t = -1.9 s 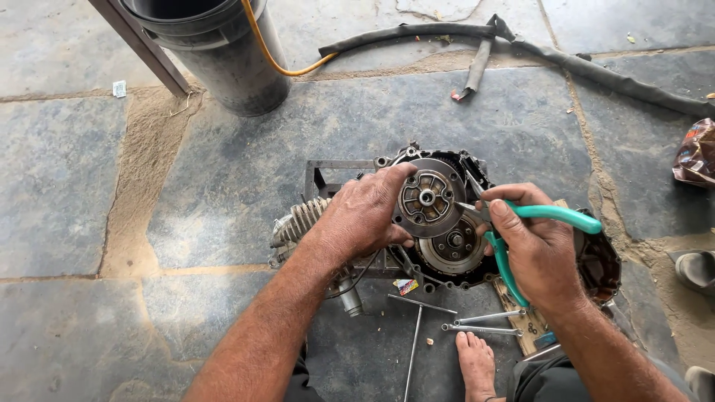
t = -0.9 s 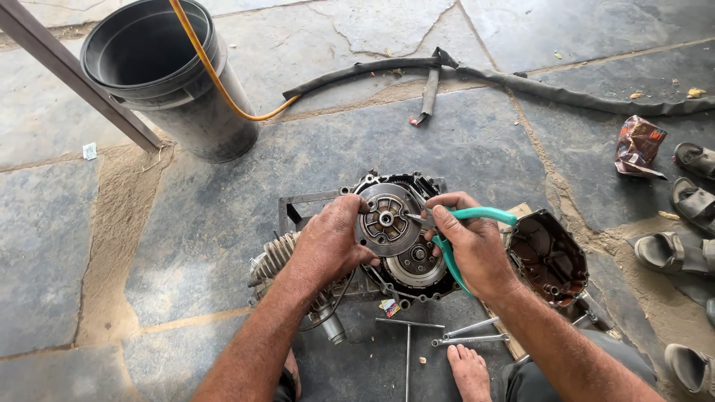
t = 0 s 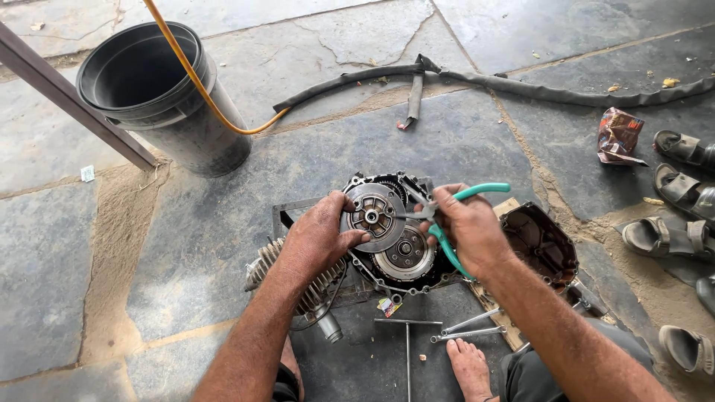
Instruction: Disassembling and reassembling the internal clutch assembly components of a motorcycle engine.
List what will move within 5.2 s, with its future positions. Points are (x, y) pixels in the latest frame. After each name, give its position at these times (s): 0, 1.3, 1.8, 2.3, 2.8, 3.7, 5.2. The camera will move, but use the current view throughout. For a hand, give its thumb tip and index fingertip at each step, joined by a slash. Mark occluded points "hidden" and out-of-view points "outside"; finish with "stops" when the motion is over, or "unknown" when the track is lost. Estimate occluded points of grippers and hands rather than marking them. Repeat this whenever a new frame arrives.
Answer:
teal-handled pliers: (438, 212) (426, 216) (402, 238) (394, 244) (401, 256) hidden (401, 267)
left hand: (369, 239)/(349, 209) (369, 263)/(349, 210) (369, 262)/(348, 211) (366, 255)/(346, 207) (399, 265)/(400, 221) (384, 245)/(391, 210) (374, 237)/(384, 196)
right hand: (443, 189)/(436, 193) (416, 213)/(415, 209) (387, 231)/(388, 223) (377, 239)/(383, 227) (432, 253)/(416, 228) (350, 244)/(371, 168) (362, 247)/(374, 166)

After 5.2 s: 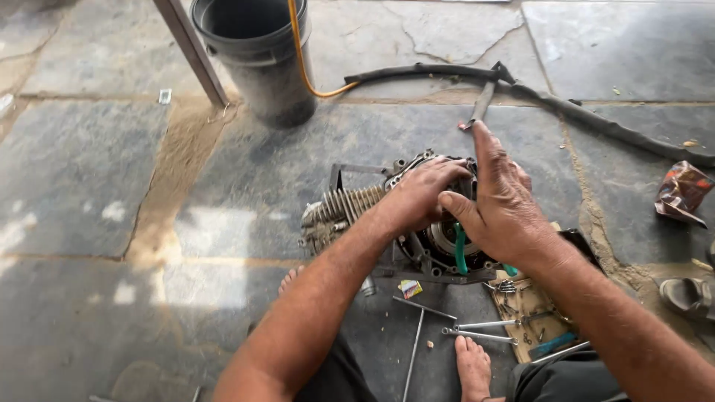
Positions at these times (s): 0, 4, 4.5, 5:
teal-handled pliers: (464, 243) hidden (605, 206) (609, 211)
small round ribbed metal cover plate: hidden (439, 194) (406, 154) (420, 157)
left hand: (444, 210)/(465, 173) (415, 193)/(426, 148) (382, 151)/(373, 114) (396, 155)/(387, 116)

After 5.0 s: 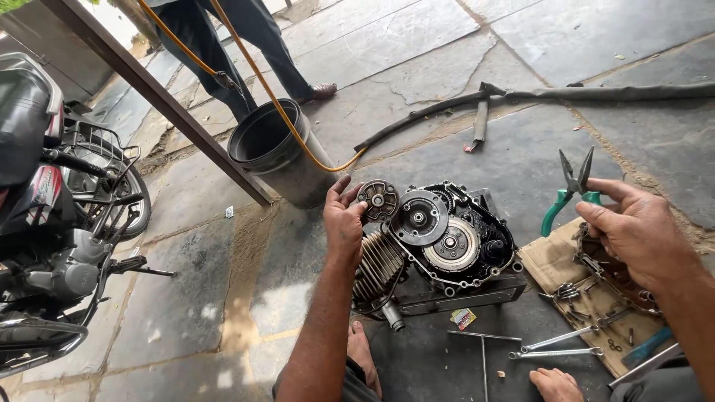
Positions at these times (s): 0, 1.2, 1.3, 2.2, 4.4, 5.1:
teal-handled pliers: (574, 190) outside outside hidden hidden hidden
small round ribbed metal cover plate: (378, 200) (357, 217) (343, 218) (379, 218) (456, 277) (443, 272)
left hand: (362, 204)/(347, 177) (347, 225)/(342, 203) (340, 222)/(338, 204) (365, 222)/(346, 201) unknown
right hand: (582, 208)/(584, 186) outside outside outside (470, 293)/(475, 240) (472, 317)/(458, 243)

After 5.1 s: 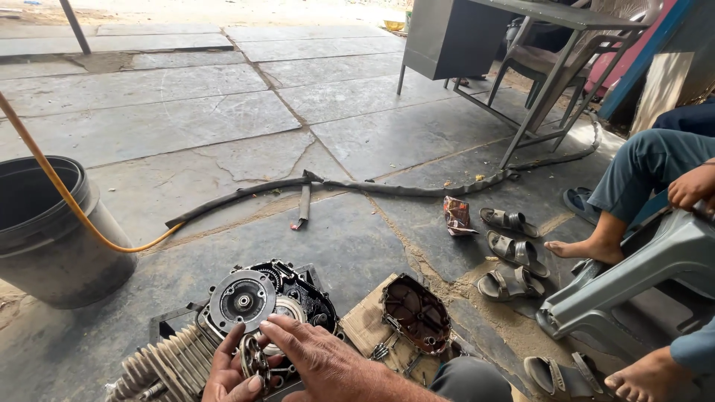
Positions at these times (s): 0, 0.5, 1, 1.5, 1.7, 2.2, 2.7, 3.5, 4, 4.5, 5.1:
small round ribbed metal cover plate: (255, 360) (256, 365) (257, 366) (258, 356) (256, 359) (289, 360) (313, 326) (312, 323) (313, 323) (296, 319) (242, 312)
left hand: (258, 372)/(240, 327) (247, 365)/(245, 327) (255, 377)/(248, 329) (233, 372)/(254, 310) (222, 365)/(255, 311) (268, 363)/(286, 323) (291, 360)/(299, 351) (254, 368)/(229, 315) (256, 365)/(234, 317) (257, 336)/(255, 329) (219, 330)/(224, 327)
right hand: outside/(269, 323) outside/(260, 329) outside/(260, 329) outside/(269, 317) outside/(268, 316) outside/(278, 317) (307, 360)/(312, 292) (304, 359)/(311, 288) (303, 359)/(310, 287) (293, 349)/(298, 287) (278, 313)/(279, 280)

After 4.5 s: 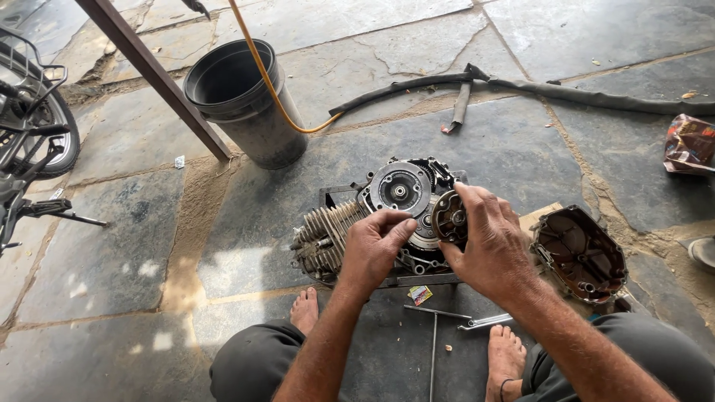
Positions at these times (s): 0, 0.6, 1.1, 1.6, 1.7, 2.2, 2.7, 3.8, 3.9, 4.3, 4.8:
small round ribbed metal cover plate: (452, 217) (398, 200) (407, 182) (405, 193) stops
left hand: (413, 223)/(409, 217) (377, 210)/(380, 209) (389, 192)/(390, 192) (390, 201)/(384, 195) (390, 202)/(385, 196) (391, 200)/(386, 194) (389, 199)/(385, 194) (384, 191)/(384, 188) stops
right hand: (443, 244)/(462, 186) (432, 208)/(436, 176) (428, 178)/(423, 167) (426, 188)/(424, 176) (427, 188)/(425, 176) (427, 187)/(425, 177) (426, 189)/(426, 181) (428, 181)/(425, 173) (427, 182)/(424, 174) (425, 186)/(423, 179) (422, 187)/(423, 181)

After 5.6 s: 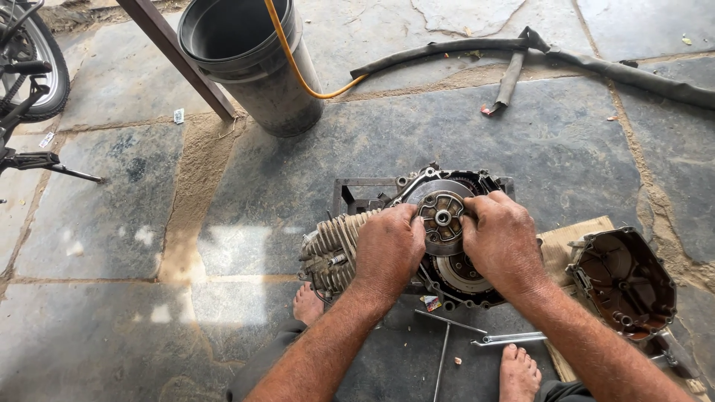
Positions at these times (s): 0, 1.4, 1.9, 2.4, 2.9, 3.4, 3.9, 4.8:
left hand: (419, 218)/(417, 215) (418, 212)/(412, 207) (415, 214)/(415, 202) (425, 231)/(410, 196) (419, 220)/(405, 182) (419, 222)/(409, 186) (409, 196)/(404, 183) (433, 235)/(420, 176)
right hand: (464, 217)/(467, 204) (465, 218)/(464, 200) (484, 237)/(479, 198) (511, 232)/(506, 194) (561, 231)/(561, 199) (508, 241)/(498, 217) (497, 245)/(499, 220) (449, 383)/(463, 380)

